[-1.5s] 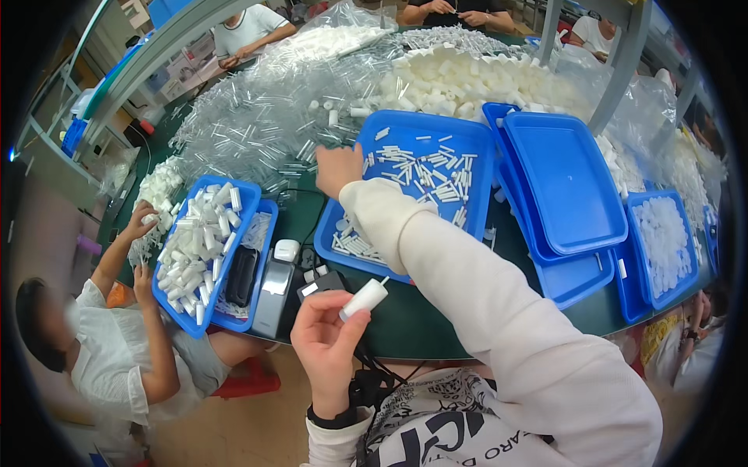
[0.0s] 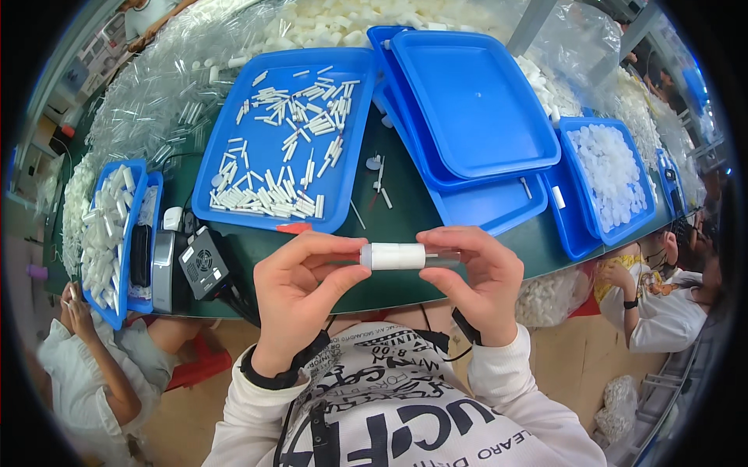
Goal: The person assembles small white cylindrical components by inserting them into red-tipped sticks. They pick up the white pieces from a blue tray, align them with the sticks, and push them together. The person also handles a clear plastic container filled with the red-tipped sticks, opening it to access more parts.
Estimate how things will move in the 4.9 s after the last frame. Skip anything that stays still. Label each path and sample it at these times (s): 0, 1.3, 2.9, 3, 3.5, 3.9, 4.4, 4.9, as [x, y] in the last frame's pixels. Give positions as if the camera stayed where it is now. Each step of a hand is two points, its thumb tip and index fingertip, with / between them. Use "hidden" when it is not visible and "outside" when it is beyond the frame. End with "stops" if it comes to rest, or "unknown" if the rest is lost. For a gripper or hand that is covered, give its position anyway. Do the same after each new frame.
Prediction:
white cylinder with stick and cap: [394, 256] [412, 280] [417, 317] [419, 325] [399, 338] [388, 326] stops
clear plastic tube: [425, 256] [425, 279] [425, 318] [427, 326] [403, 341] [392, 329] [388, 323] [385, 330]
left hand: [360, 273]/[359, 239] [375, 293]/[373, 259] [385, 327]/[395, 304] [384, 330]/[397, 310] [382, 362]/[373, 309] [378, 331]/[380, 312] [380, 322]/[393, 316] [380, 321]/[386, 319]
right hand: [423, 272]/[430, 234] [411, 296]/[415, 255] [420, 326]/[418, 300] [422, 330]/[420, 307] [399, 352]/[396, 331] [395, 335]/[380, 331] [394, 324]/[378, 333] [393, 324]/[368, 323]

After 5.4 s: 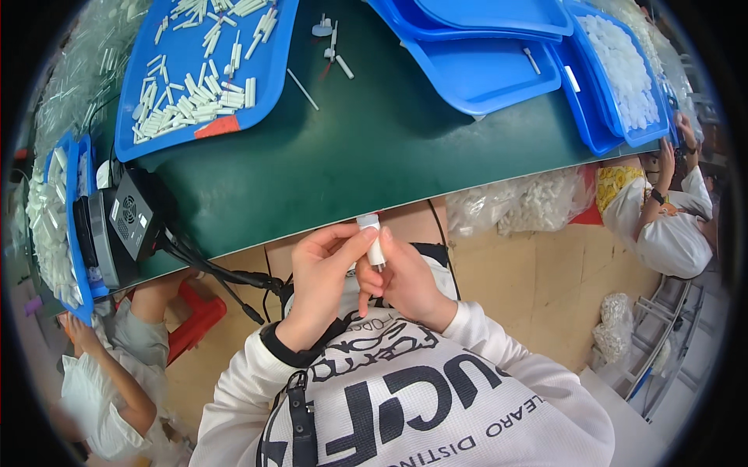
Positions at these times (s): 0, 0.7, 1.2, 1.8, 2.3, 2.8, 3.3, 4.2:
white cylinder with stick and cap: [373, 241] [369, 251] [373, 242] [367, 249] [375, 242] [375, 241] [390, 276] hidden
clear plastic tube: [375, 248] [369, 258] [377, 250] [366, 254] [377, 247] [378, 246] [398, 275] hidden
left hand: [368, 230]/[374, 235] [367, 239]/[367, 233] [370, 236]/[376, 228] [354, 237]/[365, 236] [356, 240]/[372, 230] [354, 241]/[370, 226] [380, 298]/[374, 258] [279, 306]/[286, 230]
right hand: [390, 221]/[362, 258] [385, 237]/[354, 266] [390, 238]/[364, 263] [380, 245]/[351, 277] [379, 247]/[361, 259] [368, 258]/[382, 248] [427, 275]/[427, 256] [587, 211]/[584, 213]

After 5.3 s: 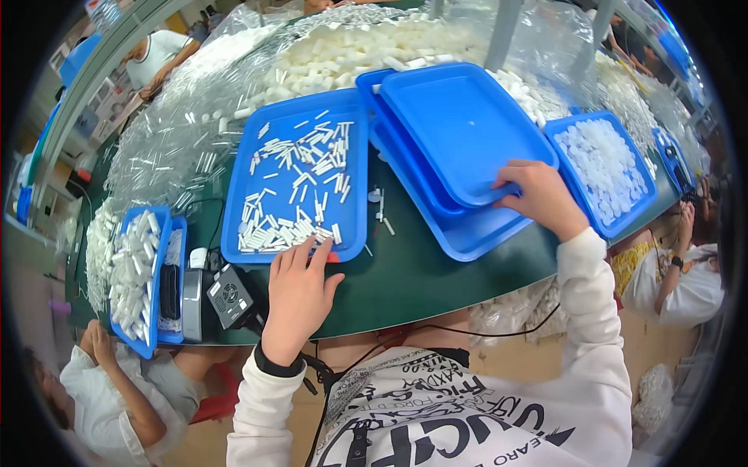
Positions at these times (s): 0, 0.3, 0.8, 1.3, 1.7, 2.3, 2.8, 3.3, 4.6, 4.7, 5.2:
empty blue tray: [467, 128] [465, 118] [508, 56] [485, 114] [474, 123] stops
red-tipped white stick: hidden hidden hidden hidden hidden [293, 225] [294, 198] [264, 223] [295, 292] [298, 293] [322, 295]
round translucent cap: hidden hidden hidden hidden hidden hidden hidden hidden [333, 261] [337, 261] [350, 272]
left hand: [338, 278]/[326, 239] [343, 296]/[324, 248] [346, 294]/[327, 245] [305, 229]/[294, 227] [314, 211]/[305, 212] [311, 215]/[297, 215] [282, 221]/[257, 202] [250, 227]/[255, 211] [299, 289]/[308, 278] [304, 290]/[313, 279] [337, 287]/[339, 273]
right hand: [503, 202]/[504, 187] [526, 169]/[528, 156] [568, 93]/[571, 81] [521, 165]/[524, 155] [508, 195]/[502, 184] [427, 214]/[423, 198] [315, 199]/[324, 196] [282, 234]/[288, 231] [342, 267]/[334, 242] [346, 268]/[340, 242] [358, 282]/[346, 256]

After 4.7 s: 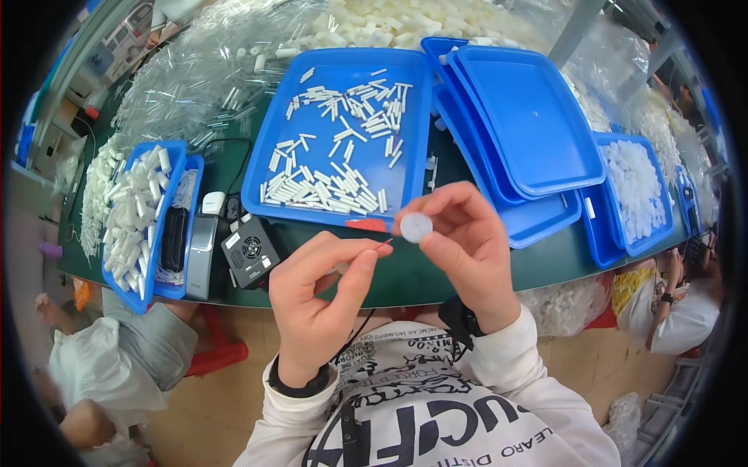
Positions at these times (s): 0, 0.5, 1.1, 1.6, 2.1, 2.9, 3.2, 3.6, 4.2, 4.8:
red-tipped white stick: [356, 259] [385, 264] [412, 259] [423, 281] [422, 284] [349, 282] [337, 267] [350, 230] [330, 243] [357, 261]
round translucent cap: [416, 228] [425, 243] [432, 251] [437, 271] [431, 276] [335, 258] [309, 254] [321, 239] [301, 261] [306, 274]
left hand: [364, 256]/[377, 245] [402, 257]/[407, 241] [405, 262]/[410, 246] [409, 289]/[414, 273] [402, 291]/[414, 275] [342, 274]/[342, 240] [315, 263]/[310, 236] [329, 250]/[314, 219] [316, 262]/[300, 249] [326, 267]/[302, 266]
right hand: [427, 238]/[422, 206] [432, 255]/[423, 224] [436, 270]/[433, 238] [443, 281]/[433, 258] [434, 289]/[426, 266] [398, 45]/[397, 41] [383, 44]/[381, 36] [390, 46]/[388, 36] [379, 40]/[391, 34] [419, 255]/[401, 221]

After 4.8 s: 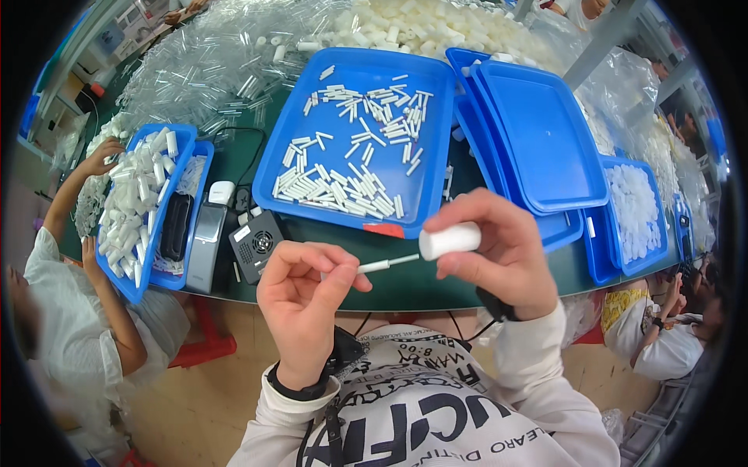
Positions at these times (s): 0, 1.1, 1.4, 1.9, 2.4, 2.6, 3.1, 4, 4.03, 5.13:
red-tipped white stick: [380, 265] [407, 276] [421, 281] [346, 262] [300, 255] [329, 261] [411, 270] [473, 290] [475, 292] hidden
round translucent cap: [327, 276] [378, 281] [383, 281] [284, 280] [251, 281] [271, 283] [338, 289] [419, 287] [421, 289] [428, 303]
white cylinder: [450, 241] [453, 273] [423, 281] [316, 271] [276, 266] [300, 270] [377, 277] [447, 289] [450, 292] [457, 305]
clear plastic tube: hidden hidden hidden hidden hidden [262, 84] [471, 268] [462, 291] [464, 293] [464, 306]
left hand: [348, 270]/[323, 267] [390, 291]/[384, 262] [395, 295]/[388, 260] [312, 288]/[284, 261] [284, 279]/[255, 266] [302, 285]/[273, 270] [377, 295]/[350, 276] [409, 300]/[413, 278] [410, 301]/[415, 279] [419, 315]/[423, 301]
right hand: [444, 263]/[430, 229] [448, 292]/[437, 257] [428, 290]/[416, 254] [339, 290]/[313, 228] [257, 109]/[259, 103] [263, 95]/[280, 78] [460, 287]/[466, 249] [451, 298]/[455, 264] [449, 302]/[454, 267] [453, 317]/[460, 286]

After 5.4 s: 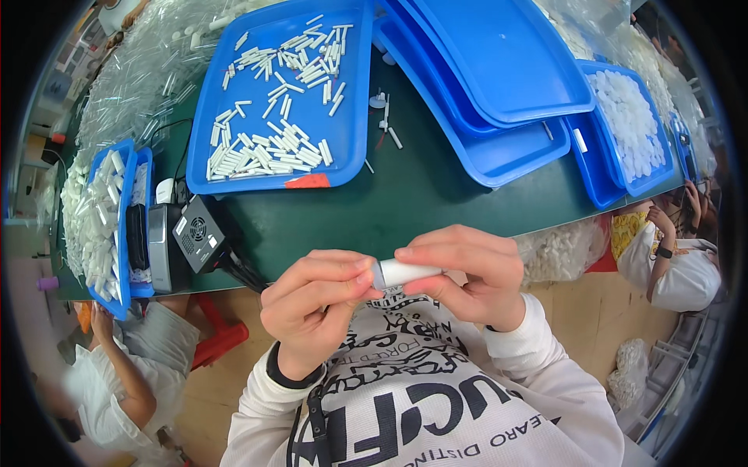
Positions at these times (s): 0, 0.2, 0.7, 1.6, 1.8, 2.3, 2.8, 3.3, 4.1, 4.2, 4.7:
round translucent cap: [378, 274] [384, 280] [383, 278] [396, 275] [402, 277] [425, 253] [468, 255] [522, 266] hidden hidden hidden
white cylinder: [409, 272] [413, 277] [416, 279] [432, 279] [434, 279] [453, 258] [488, 265] [524, 283] [611, 255] [615, 251] hidden
clear plastic tube: [418, 272] [422, 277] [425, 279] [438, 280] [440, 280] [458, 258] [493, 268] [525, 286] [611, 257] [615, 253] hidden
left hand: [369, 279]/[369, 279] [370, 280]/[375, 287] [383, 292]/[372, 275] [388, 291]/[385, 265] [390, 286]/[391, 278] [423, 273]/[404, 239] [453, 277]/[459, 250] [500, 290]/[515, 265] [435, 294]/[446, 271] [434, 294]/[446, 269] [406, 276]/[384, 287]
right hand: [408, 284]/[403, 252] [411, 287]/[405, 258] [417, 291]/[412, 278] [420, 294]/[426, 265] [423, 293]/[429, 262] [438, 275]/[450, 240] [482, 283]/[496, 256] [529, 291]/[525, 281] [608, 253]/[610, 252] [609, 247]/[613, 247] [506, 281]/[503, 278]

